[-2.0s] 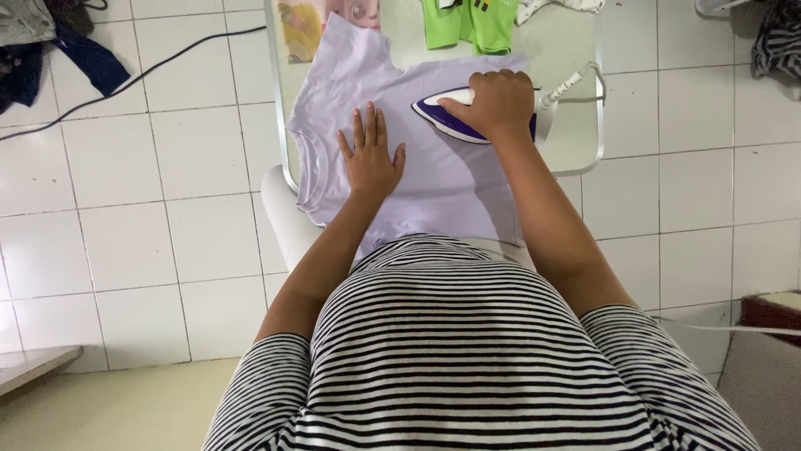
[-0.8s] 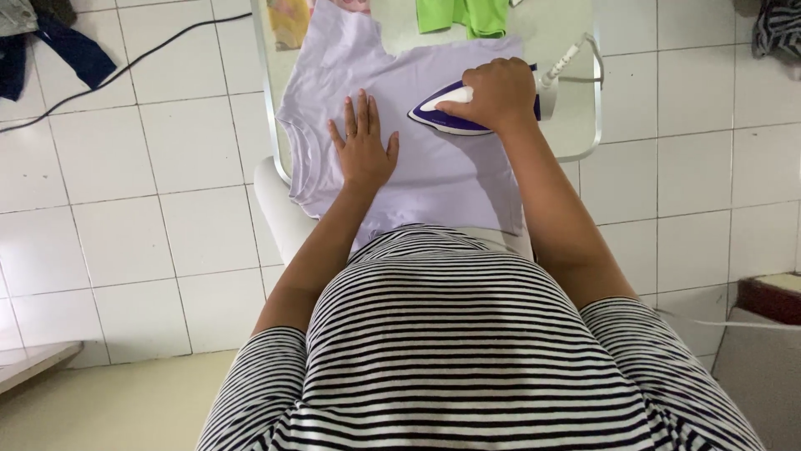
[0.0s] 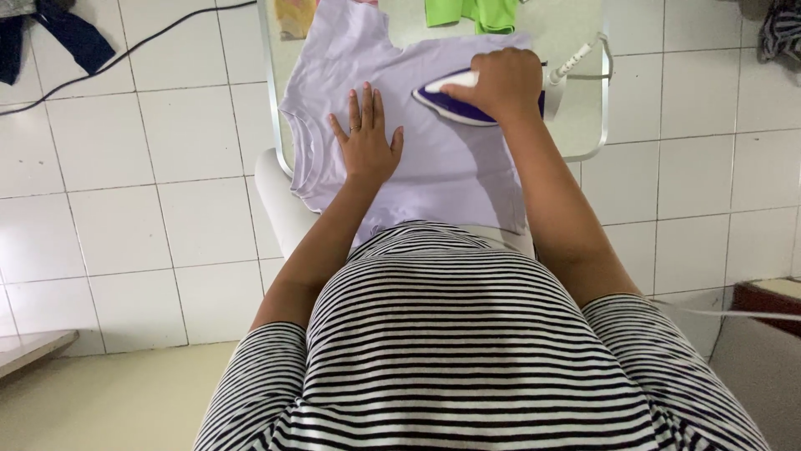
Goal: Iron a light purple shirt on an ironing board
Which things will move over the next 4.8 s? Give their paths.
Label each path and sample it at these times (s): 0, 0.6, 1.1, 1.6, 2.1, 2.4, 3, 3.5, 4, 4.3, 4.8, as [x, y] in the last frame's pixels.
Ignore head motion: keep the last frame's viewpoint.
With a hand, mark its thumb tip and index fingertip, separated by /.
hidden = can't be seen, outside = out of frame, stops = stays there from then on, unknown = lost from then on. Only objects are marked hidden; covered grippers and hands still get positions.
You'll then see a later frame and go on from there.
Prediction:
purple and white iron: [486, 95] [491, 78] [427, 125] [429, 118] [429, 107] [434, 107] [436, 110] [435, 92] [438, 106] [440, 96] [444, 104]
left hand: [400, 127]/[375, 91] [399, 126]/[374, 91] [342, 104]/[327, 76] [354, 113]/[347, 84] [348, 114]/[338, 83] stops
right hand: [441, 89]/[484, 82] [460, 49]/[506, 66] [381, 125]/[415, 111] [390, 118]/[414, 108] [392, 100]/[419, 90] [396, 111]/[432, 102] [396, 122]/[431, 106] [391, 77]/[426, 70] [398, 107]/[437, 96] [398, 86]/[436, 81] [403, 97]/[441, 92]

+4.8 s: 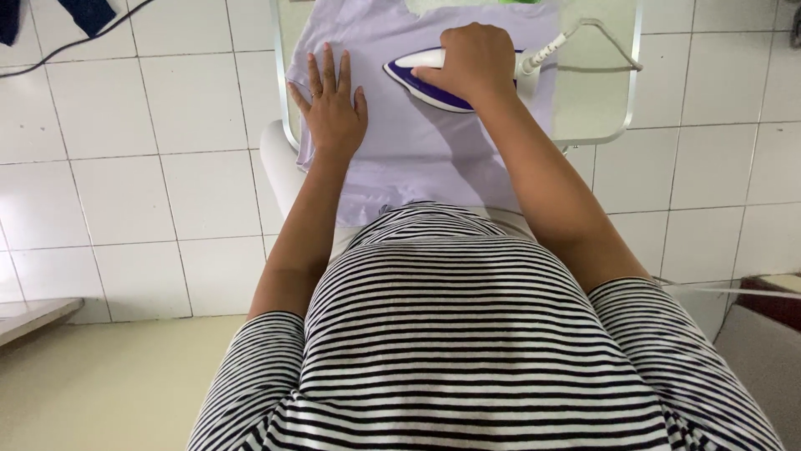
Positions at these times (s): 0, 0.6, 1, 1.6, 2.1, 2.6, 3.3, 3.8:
purple and white iron: [458, 79] [462, 88] [461, 88] [462, 85] [460, 87] [465, 100] [465, 100] [462, 93]
right hand: [415, 70]/[455, 66] [421, 93]/[456, 81] [418, 94]/[454, 76] [416, 89]/[458, 75] [414, 89]/[454, 76] [419, 115]/[458, 98] [421, 122]/[458, 98] [418, 109]/[432, 64]

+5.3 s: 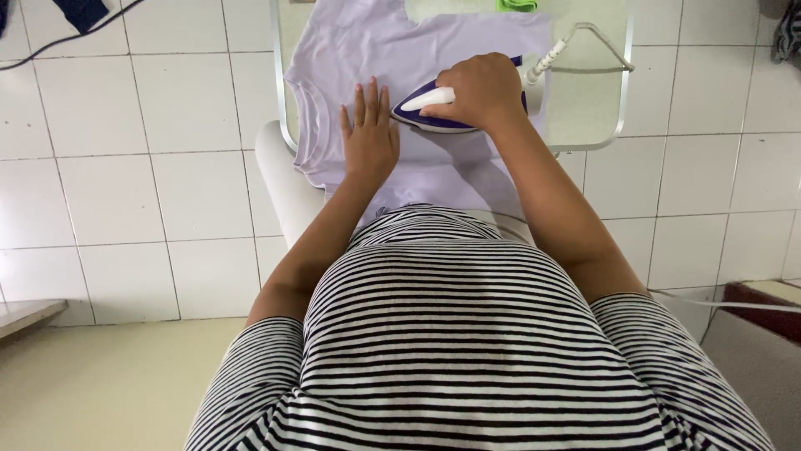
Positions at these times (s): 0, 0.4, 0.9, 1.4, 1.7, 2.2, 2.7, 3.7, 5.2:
purple and white iron: [464, 100] [463, 94] [465, 95] [467, 104] [468, 93] [468, 97] [472, 101] [550, 103] [428, 85]
light purple shirt: [416, 133] [416, 133] [416, 133] [416, 133] [416, 133] [416, 133] [416, 133] [457, 117] [455, 127]
left hand: [389, 127]/[384, 88] [399, 129]/[379, 88] [405, 133]/[377, 86] [409, 137]/[377, 87] [407, 135]/[376, 87] [407, 136]/[376, 87] [407, 135]/[377, 87] [444, 152]/[421, 106] [384, 134]/[345, 95]
right hand: [422, 111]/[452, 99] [421, 95]/[456, 85] [421, 93]/[458, 87] [424, 111]/[458, 101] [425, 82]/[460, 77] [425, 96]/[459, 82] [427, 111]/[465, 99] [522, 71]/[554, 83] [390, 95]/[415, 77]

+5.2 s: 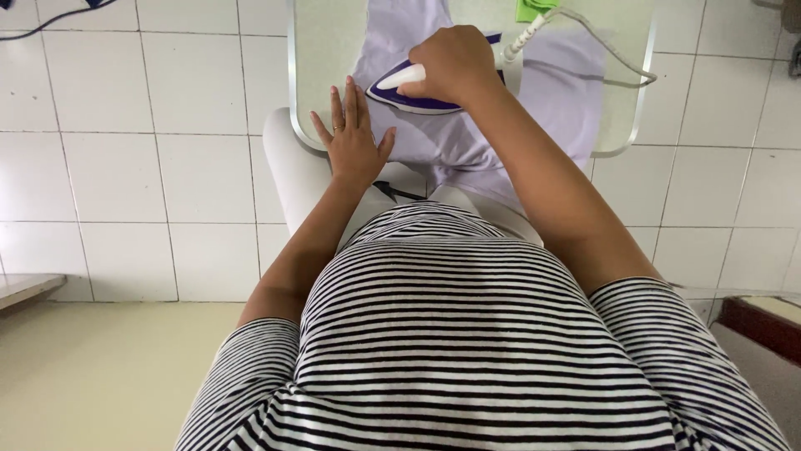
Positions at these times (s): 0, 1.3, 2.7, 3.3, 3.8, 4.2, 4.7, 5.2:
purple and white iron: [441, 81] [440, 82] [424, 75] [420, 78] [420, 82] [420, 77] [423, 75] [429, 74]
right hand: [402, 89]/[428, 73] [398, 87]/[431, 77] [381, 68]/[415, 62] [377, 77]/[408, 66] [377, 82]/[406, 70] [375, 77]/[405, 61] [378, 68]/[411, 58] [385, 63]/[419, 54]

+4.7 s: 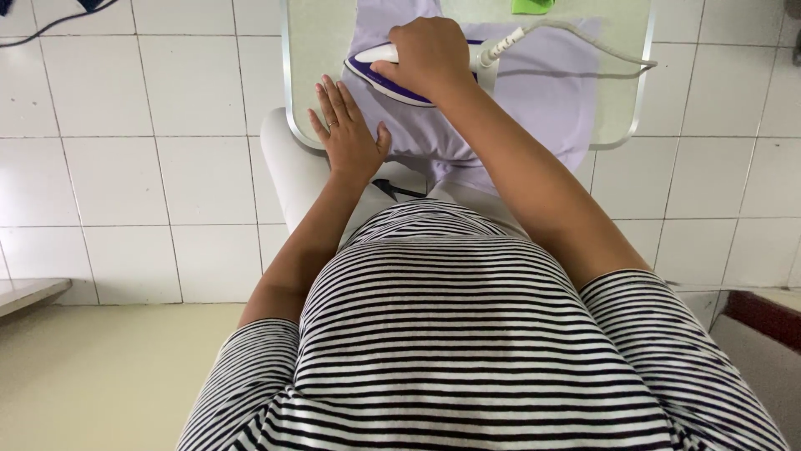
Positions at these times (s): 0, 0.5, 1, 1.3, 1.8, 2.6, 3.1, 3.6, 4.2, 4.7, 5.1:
purple and white iron: [418, 70] [423, 69] [426, 74] [429, 70] [433, 70] [440, 81] [446, 84] [455, 95] [459, 101] [450, 88] [455, 98]
left hand: [380, 125]/[339, 84] [380, 125]/[338, 84] [379, 125]/[337, 84] [379, 125]/[337, 83] [379, 124]/[336, 83] [374, 124]/[336, 83] [362, 121]/[336, 83] stops
right hand: [372, 64]/[405, 54] [378, 59]/[413, 50] [382, 79]/[415, 63] [383, 73]/[418, 55] [388, 67]/[422, 52] [397, 90]/[426, 74] [403, 91]/[435, 73] [414, 119]/[440, 99] [411, 132]/[441, 108] [397, 95]/[439, 72] [410, 115]/[435, 96]

